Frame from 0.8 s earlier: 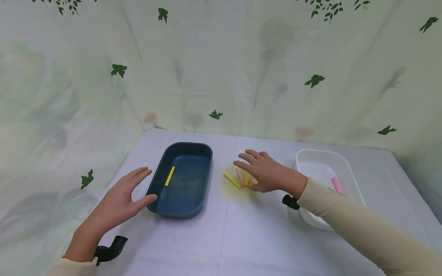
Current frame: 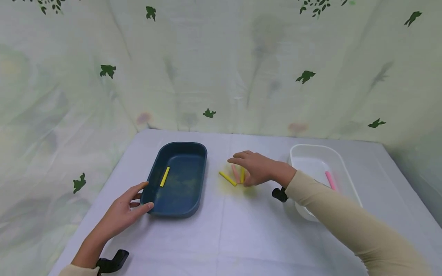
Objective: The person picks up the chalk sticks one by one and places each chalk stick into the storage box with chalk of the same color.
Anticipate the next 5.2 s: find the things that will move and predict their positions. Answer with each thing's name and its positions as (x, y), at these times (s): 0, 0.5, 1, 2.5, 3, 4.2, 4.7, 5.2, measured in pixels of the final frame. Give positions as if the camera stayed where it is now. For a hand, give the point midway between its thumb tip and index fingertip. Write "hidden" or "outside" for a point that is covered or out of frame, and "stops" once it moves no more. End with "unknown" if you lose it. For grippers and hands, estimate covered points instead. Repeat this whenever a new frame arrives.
yellow chalk stick: (227, 179) (227, 179) (227, 179) (220, 163) (196, 158) (200, 167) stops
right hand: (230, 171) (222, 170) (219, 174) (213, 165) (189, 159) (192, 168) stops

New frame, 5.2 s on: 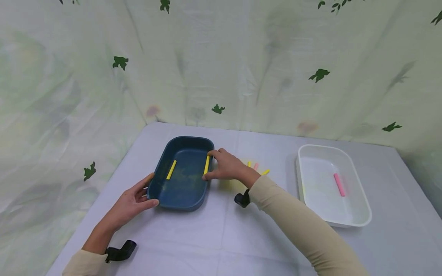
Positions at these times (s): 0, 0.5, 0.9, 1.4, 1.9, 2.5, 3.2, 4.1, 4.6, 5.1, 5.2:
yellow chalk stick: (207, 165) (207, 166) (207, 165) (207, 173) (176, 168) stops
right hand: (199, 166) (199, 166) (199, 166) (200, 166) (216, 161) (251, 165) (246, 163) (241, 168) (242, 170) stops

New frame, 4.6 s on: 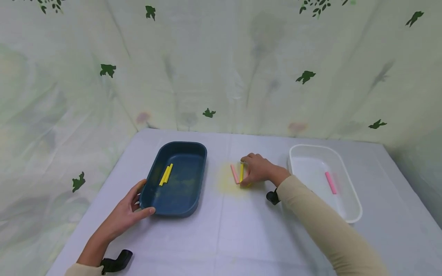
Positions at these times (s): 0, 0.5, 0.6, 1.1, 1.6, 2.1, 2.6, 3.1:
yellow chalk stick: (242, 172) (242, 173) (241, 173) (242, 173) (242, 169) (239, 149) (233, 141) (232, 146)
right hand: (234, 173) (235, 174) (235, 174) (234, 174) (235, 168) (232, 149) (226, 140) (226, 145)

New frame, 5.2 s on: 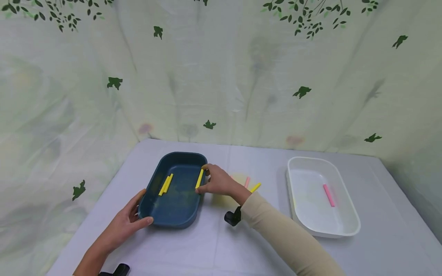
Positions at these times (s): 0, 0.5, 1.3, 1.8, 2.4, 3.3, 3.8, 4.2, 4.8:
yellow chalk stick: (200, 179) (200, 178) (200, 177) (200, 177) (175, 179) stops
right hand: (192, 179) (193, 178) (193, 178) (193, 177) (210, 172) (241, 190) (246, 187) stops

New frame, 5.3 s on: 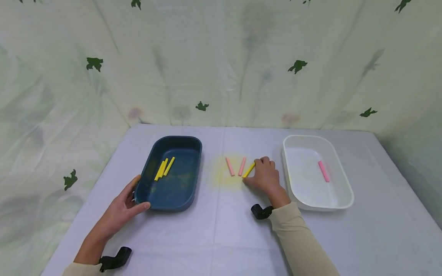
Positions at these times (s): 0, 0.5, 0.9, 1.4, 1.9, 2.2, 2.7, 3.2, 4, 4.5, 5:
yellow chalk stick: (249, 170) (249, 170) (249, 170) (245, 164) (229, 154) (232, 149) (239, 139) (229, 136) (208, 146) (195, 155) (191, 157)
right hand: (244, 171) (244, 171) (244, 171) (240, 164) (224, 155) (226, 148) (232, 140) (223, 137) (201, 147) (188, 155) (185, 157)

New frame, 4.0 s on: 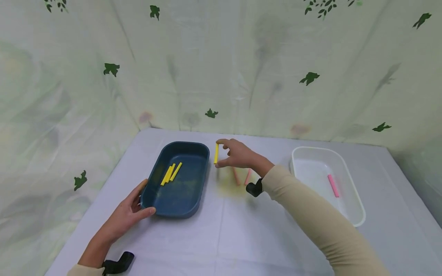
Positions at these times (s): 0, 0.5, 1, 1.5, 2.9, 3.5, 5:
yellow chalk stick: (216, 153) (203, 162) (198, 163) (201, 167) (179, 172) stops
left hand: (147, 192) (146, 192) (146, 192) (146, 191) (145, 192) (146, 192) (227, 162)
right hand: (209, 154) (196, 161) (192, 163) (195, 168) (198, 164) (253, 178) (351, 199)

